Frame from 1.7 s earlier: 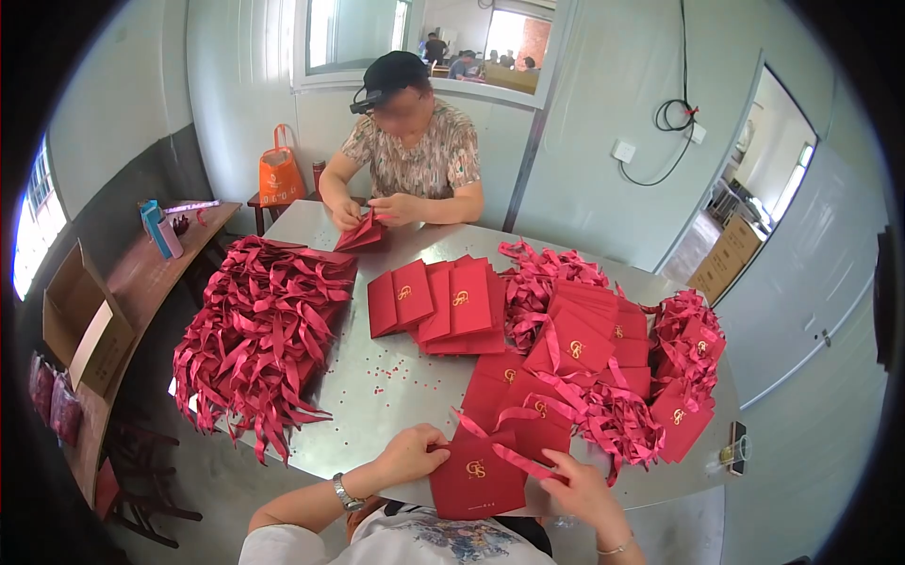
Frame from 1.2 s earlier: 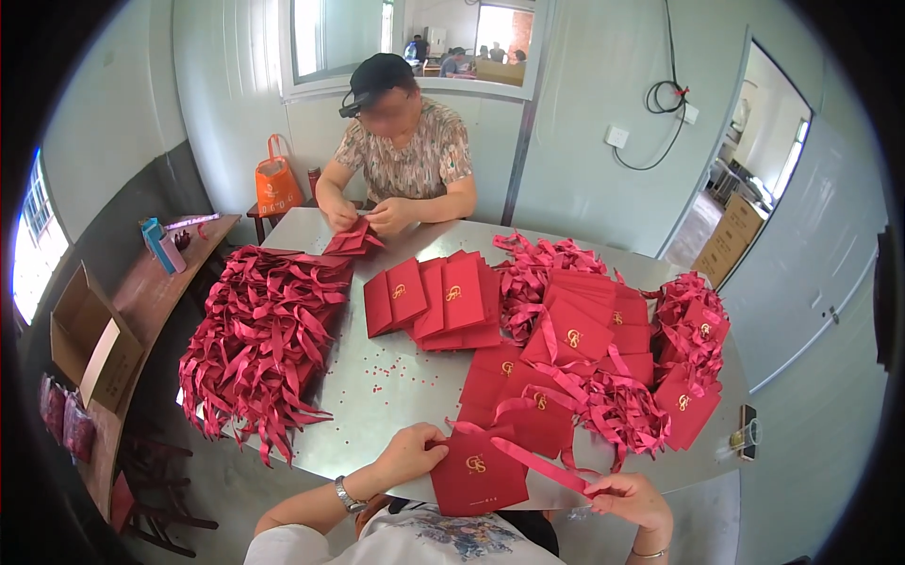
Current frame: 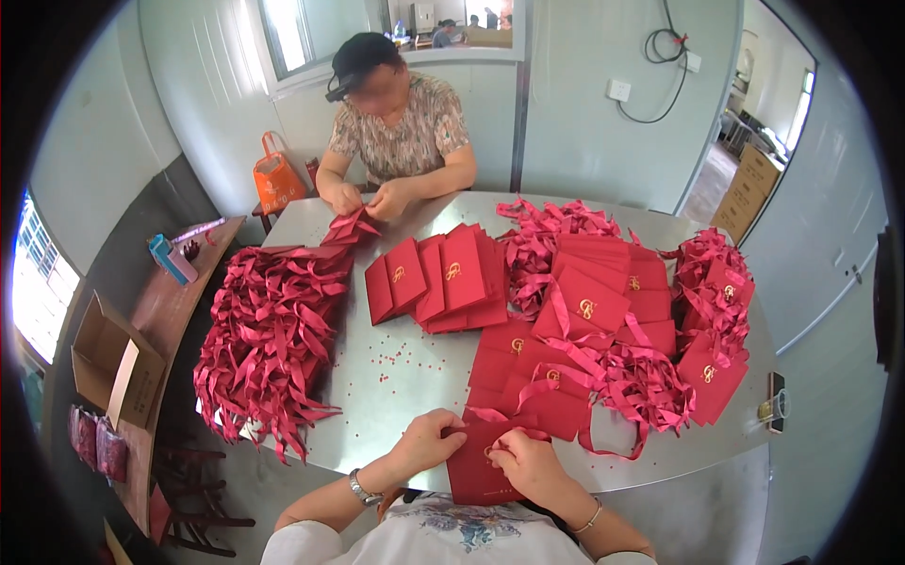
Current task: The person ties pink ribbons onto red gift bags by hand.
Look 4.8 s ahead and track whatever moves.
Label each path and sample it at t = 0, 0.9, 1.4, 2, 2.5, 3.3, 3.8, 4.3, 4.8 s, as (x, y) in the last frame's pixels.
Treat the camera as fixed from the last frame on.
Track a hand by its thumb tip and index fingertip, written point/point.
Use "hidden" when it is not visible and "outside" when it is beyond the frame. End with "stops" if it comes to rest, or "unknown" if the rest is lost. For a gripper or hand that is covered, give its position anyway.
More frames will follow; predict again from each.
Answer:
pink satin ribbon: (530, 435) (532, 426) (530, 422) (529, 420) (528, 419) (523, 421) (528, 416) (530, 421) (522, 428)
right hand: (494, 453)/(497, 441) (474, 443)/(487, 450) (470, 442)/(483, 448) (472, 439)/(482, 447) (468, 438)/(480, 442) (468, 439)/(479, 445) (470, 439)/(476, 442) (470, 442)/(478, 447) (458, 447)/(475, 451)

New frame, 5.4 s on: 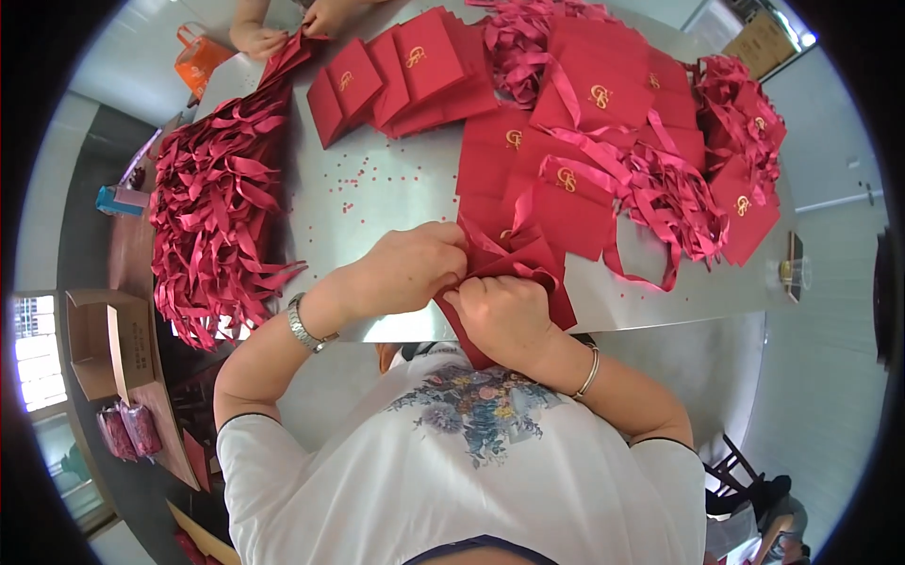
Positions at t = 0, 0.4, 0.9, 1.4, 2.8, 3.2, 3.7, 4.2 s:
red gift bag with gold logo: (506, 294) (484, 305) (485, 290) (482, 290) (754, 240) (738, 228) (742, 225) (748, 219)
pink satin ribbon: (512, 264) (514, 313) (487, 276) (475, 260) (745, 206) (741, 206) hidden hidden
left hand: (448, 280)/(450, 277) (437, 271)/(440, 267) (380, 202)/(389, 184) (446, 200)/(451, 191) (512, 267)/(513, 234) (507, 264)/(511, 248) (489, 265)/(495, 255) (461, 261)/(467, 242)
right hand: (457, 300)/(478, 307) (523, 343)/(526, 314) (524, 336)/(537, 290) (522, 337)/(537, 289) (746, 276)/(751, 266) (743, 257)/(745, 249) (754, 258)/(755, 252) (698, 253)/(709, 242)

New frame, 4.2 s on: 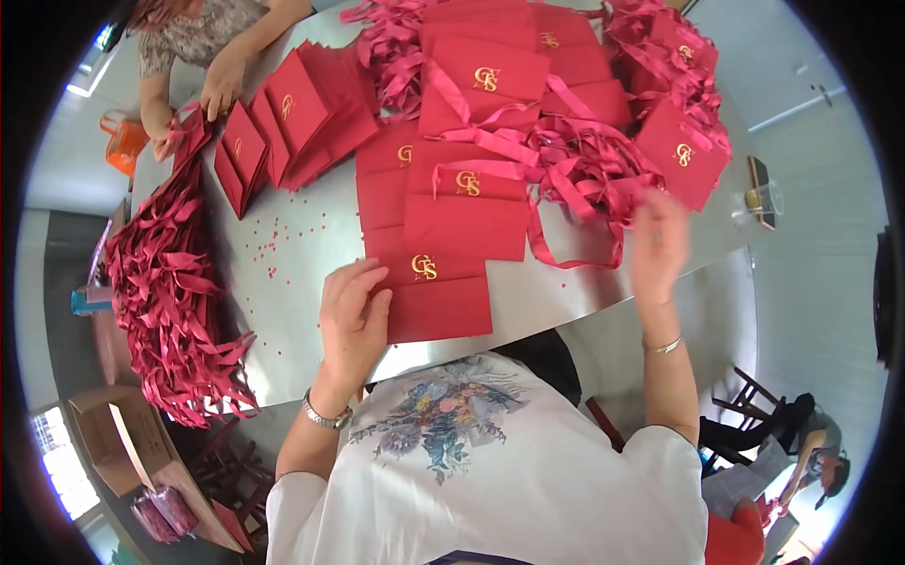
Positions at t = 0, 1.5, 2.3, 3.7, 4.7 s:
red gift bag with gold logo: (465, 202) (426, 305) (387, 322) (399, 331) (400, 341)
left hand: (382, 291)/(381, 271) (440, 266)/(428, 242) (394, 297)/(395, 273) (374, 290)/(382, 275) (396, 293)/(398, 294)
right hand: (640, 208)/(650, 193) (503, 235)/(511, 230) (421, 291)/(423, 280) (393, 281)/(388, 252) (398, 313)/(400, 281)

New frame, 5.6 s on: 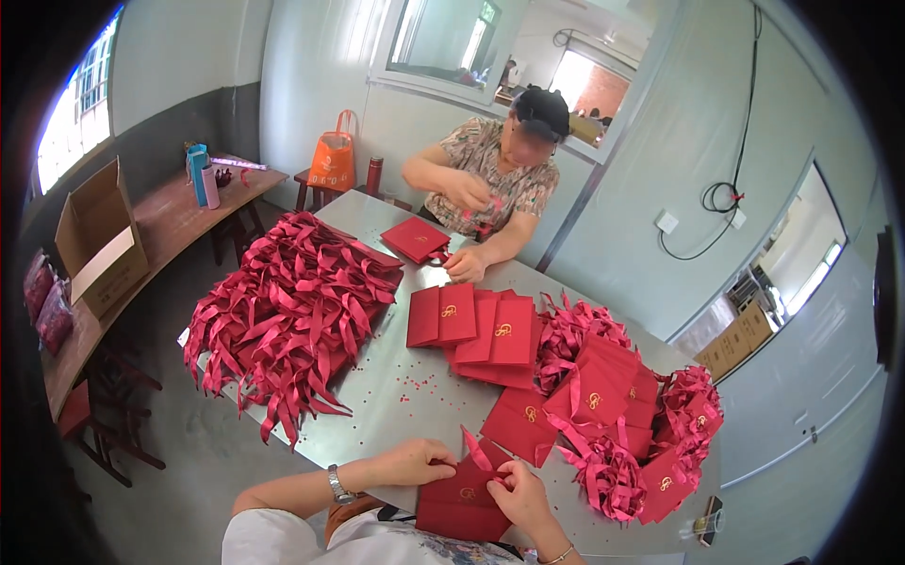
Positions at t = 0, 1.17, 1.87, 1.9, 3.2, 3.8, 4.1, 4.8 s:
pink satin ribbon: (478, 453) (518, 479) (535, 480) (536, 482) (478, 452) stops
left hand: (452, 473)/(453, 467) (429, 454)/(430, 452) (437, 468)/(440, 466) (438, 469)/(441, 467) (442, 481)/(446, 475) (439, 479)/(443, 472) (444, 482)/(452, 478) (444, 481)/(453, 473)
right hand: (489, 483)/(501, 471) (566, 510)/(562, 495) (610, 482)/(599, 471) (600, 480)/(594, 469) (459, 482)/(461, 484) (460, 479)/(467, 482) (466, 486)/(471, 486) (463, 480)/(469, 483)

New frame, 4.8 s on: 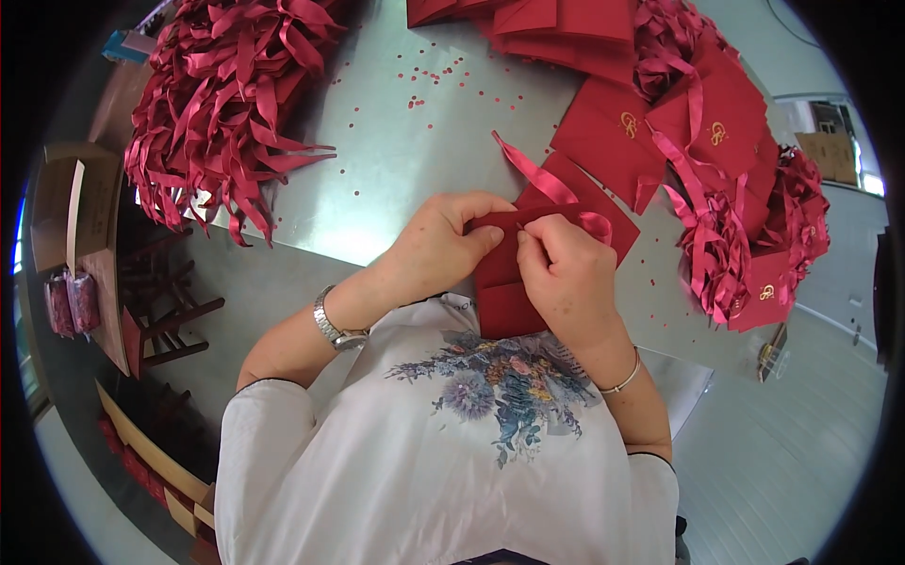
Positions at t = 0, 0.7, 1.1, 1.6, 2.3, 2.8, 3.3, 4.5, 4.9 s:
red gift bag with gold logo: (520, 275) (525, 283) (512, 281) (516, 270) (523, 246) (525, 241) (536, 257) (500, 252) (503, 253)
pink satin ribbon: (552, 188) (539, 173) (535, 179) (564, 199) (506, 197) (513, 194) (528, 194) (455, 140) (457, 144)
left hand: (495, 236)/(511, 220) (499, 234)/(518, 217) (487, 228)/(502, 223) (489, 209)/(495, 205) (423, 85)/(436, 69) (455, 209)/(461, 193) (461, 245)/(504, 204) (508, 209)/(514, 200) (514, 212)/(523, 204)
right hand: (526, 237)/(535, 242) (517, 229)/(519, 232) (500, 243)/(516, 216) (505, 260)/(517, 224) (538, 295)/(568, 242) (538, 293)/(569, 245) (588, 268)/(603, 232) (548, 221)/(554, 212) (544, 219)/(549, 216)

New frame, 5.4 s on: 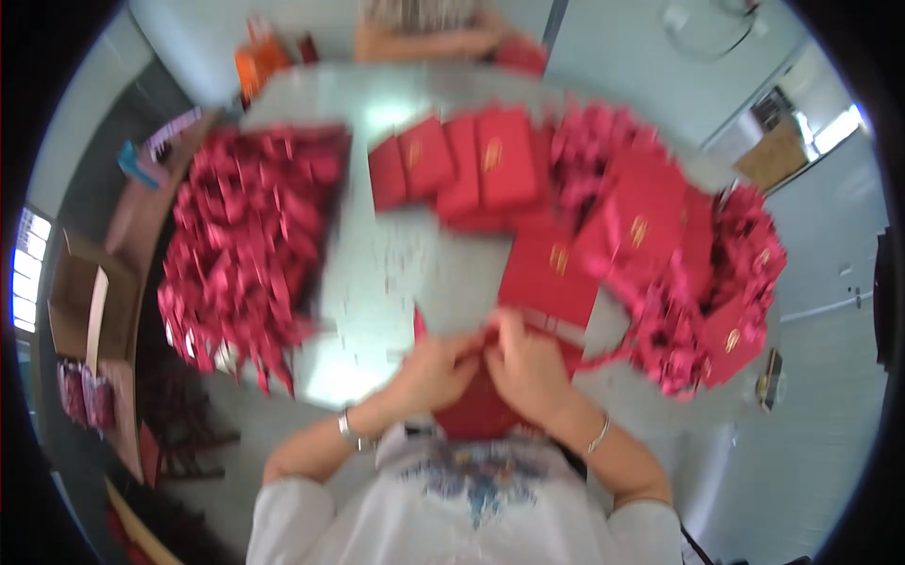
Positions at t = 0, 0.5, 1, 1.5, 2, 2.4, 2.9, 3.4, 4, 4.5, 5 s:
red gift bag with gold logo: (484, 388) (484, 384) (500, 384) (501, 389) (481, 363) (482, 370) (500, 367) (502, 393) stops
pink satin ribbon: (420, 323) (408, 314) (495, 299) (504, 309) (467, 278) (466, 287) (483, 276) (509, 300) (511, 302) (491, 296) (515, 294)
pink satin ribbon: (601, 360) (598, 367) (497, 333) (493, 334) (528, 343) (550, 369) (555, 346) (507, 336) (500, 326) (487, 324) (505, 314)
left hand: (476, 360)/(488, 339) (475, 336)/(477, 333) (451, 342)/(458, 321) (467, 368)/(469, 353) (433, 345)/(433, 341) (435, 349)/(437, 349) (448, 342)/(450, 344) (464, 368)/(468, 362) (476, 381)/(482, 364) (465, 383)/(464, 370) (473, 365)/(477, 359)
right hand: (489, 351)/(493, 335) (489, 356)/(500, 339) (516, 351)/(523, 332) (525, 359)/(535, 340) (558, 382)/(560, 346) (598, 418)/(592, 401) (588, 402)/(594, 364) (511, 399)/(507, 392) (492, 377)/(496, 379) (482, 376)/(490, 382) (496, 372)/(504, 374)

